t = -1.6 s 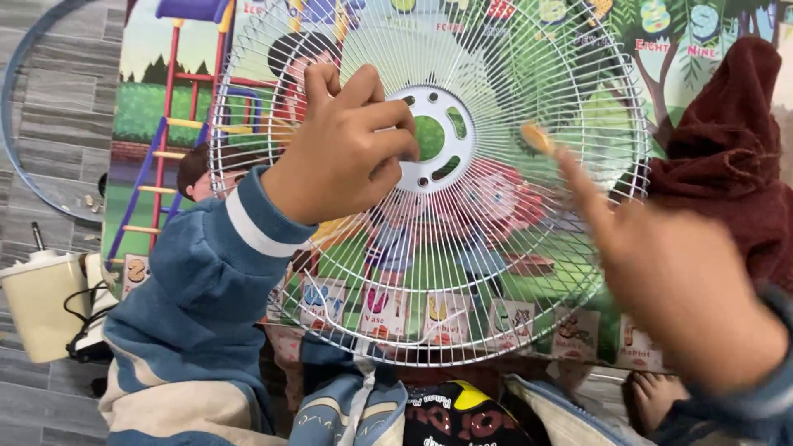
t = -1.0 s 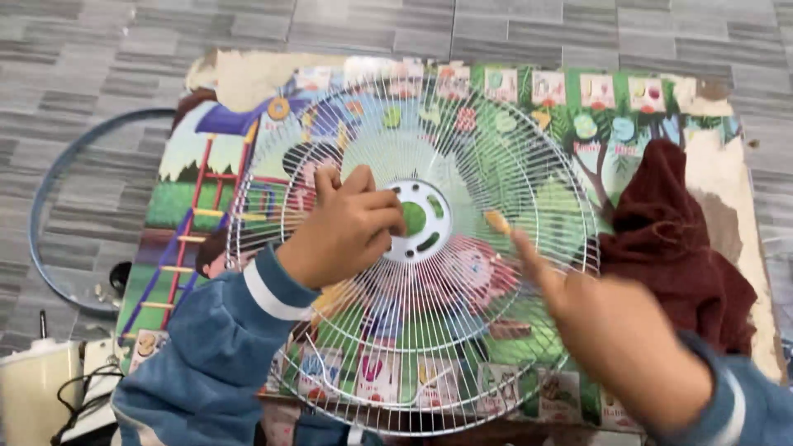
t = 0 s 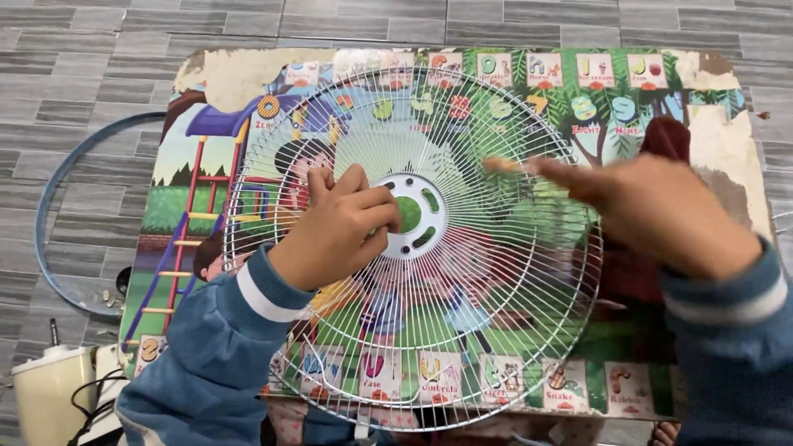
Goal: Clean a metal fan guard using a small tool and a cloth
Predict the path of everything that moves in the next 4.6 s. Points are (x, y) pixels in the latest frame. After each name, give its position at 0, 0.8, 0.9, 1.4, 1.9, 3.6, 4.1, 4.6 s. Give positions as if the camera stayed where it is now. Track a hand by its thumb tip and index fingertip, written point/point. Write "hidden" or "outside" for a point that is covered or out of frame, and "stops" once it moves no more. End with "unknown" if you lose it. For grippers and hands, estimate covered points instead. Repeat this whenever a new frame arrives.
white wire fan guard: (411, 238) (410, 234) (409, 235) (418, 250) (417, 254) (407, 244) (425, 244) (420, 230)
orange and white toothbrush: (545, 173) (534, 156) (523, 221) (535, 180) (530, 274) hidden (618, 162) (692, 135)
maroon cloth: (657, 235) (657, 235) (657, 235) (657, 235) (657, 235) (657, 235) (659, 214) (662, 221)
left hand: (380, 224)/(390, 230) (381, 223)/(391, 228) (380, 222)/(391, 227) (386, 241)/(394, 247) (394, 237)/(394, 240) (385, 237)/(385, 233) (396, 229)/(404, 231) (396, 227)/(404, 223)
right hand: (592, 205)/(536, 174) (565, 190)/(516, 153) (566, 230)/(509, 207) (574, 215)/(524, 185) (597, 272)/(541, 258) unknown

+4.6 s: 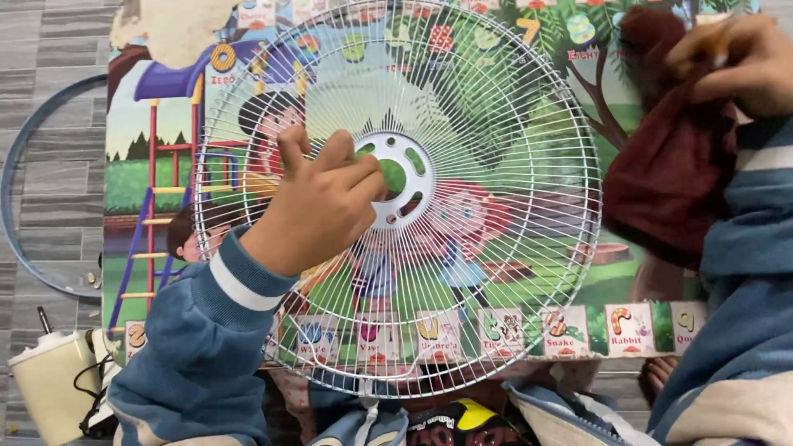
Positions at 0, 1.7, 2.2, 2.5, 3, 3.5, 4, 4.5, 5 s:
white wire fan guard: (396, 192) (394, 209) (394, 209) (394, 209) (394, 209) (400, 222) (401, 221) (395, 223) (396, 217)
orange and white toothbrush: (709, 47) (512, 168) (509, 168) (507, 166) (511, 208) (517, 183) (514, 169) (526, 130) (507, 215)
maroon cloth: (669, 155) (694, 98) stops
right hand: (674, 106)/(704, 81) (578, 181)/(494, 156) (569, 181)/(494, 158) (563, 176)/(494, 155) (561, 209)/(495, 193) (575, 197)/(497, 166) (560, 194)/(491, 181) (560, 182)/(537, 176) (549, 223)/(493, 218)

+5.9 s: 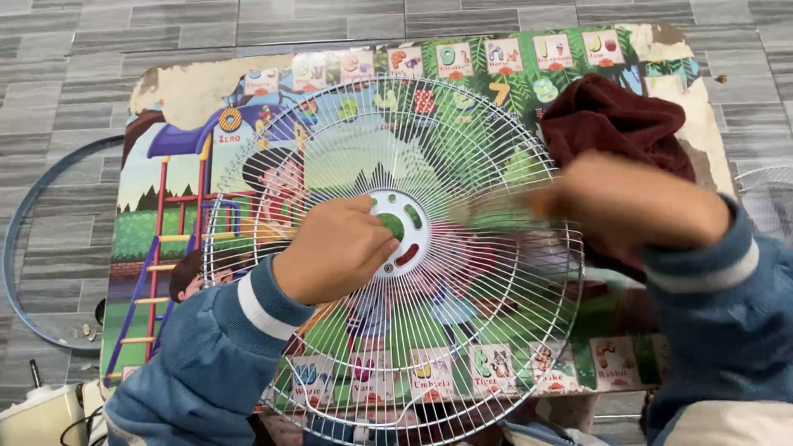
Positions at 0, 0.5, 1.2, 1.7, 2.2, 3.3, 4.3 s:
orange and white toothbrush: (506, 206) (515, 252) (504, 162) (503, 234) (507, 271) (512, 180) (516, 259)
right hand: (544, 227)/(523, 239) (580, 247)/(512, 247) (561, 202)/(506, 188) (560, 236)/(528, 241) (562, 247)/(557, 258) (558, 206)/(505, 189) (591, 243)/(538, 245)

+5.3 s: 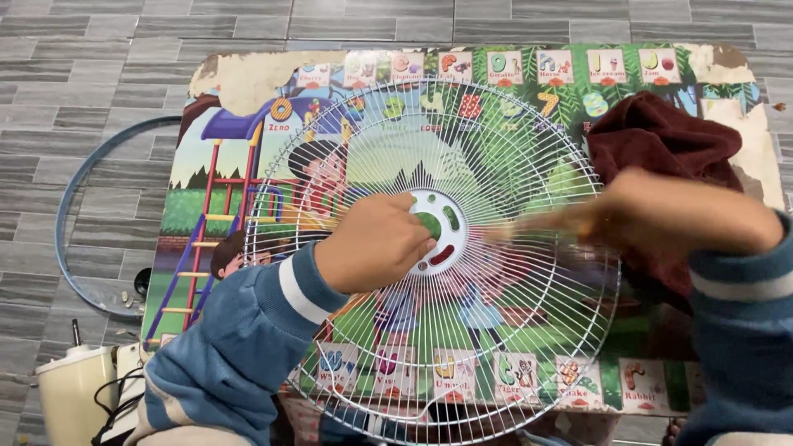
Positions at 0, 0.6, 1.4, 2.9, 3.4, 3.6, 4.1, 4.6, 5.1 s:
orange and white toothbrush: (535, 228) (541, 221) (555, 255) (511, 246) (473, 153) (527, 199) (443, 171) (557, 224) (447, 189)
right hand: (594, 248)/(526, 231) (598, 239)/(528, 219) (613, 258)/(548, 249) (554, 229)/(533, 222) (505, 166)/(453, 145) (568, 211)/(511, 188) (479, 193)/(415, 149) (639, 264)/(541, 202) (480, 228)/(426, 171)

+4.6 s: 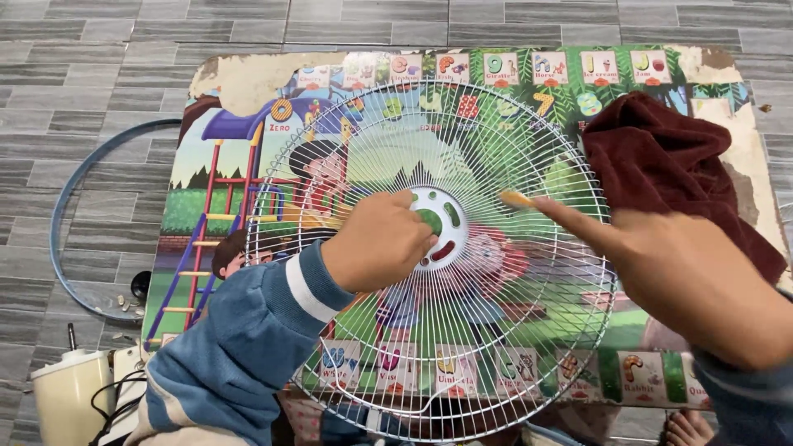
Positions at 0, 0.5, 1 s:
orange and white toothbrush: (551, 214) (444, 180) (527, 199)
right hand: (631, 252)/(536, 193) (476, 219)/(423, 161) (579, 228)/(513, 179)

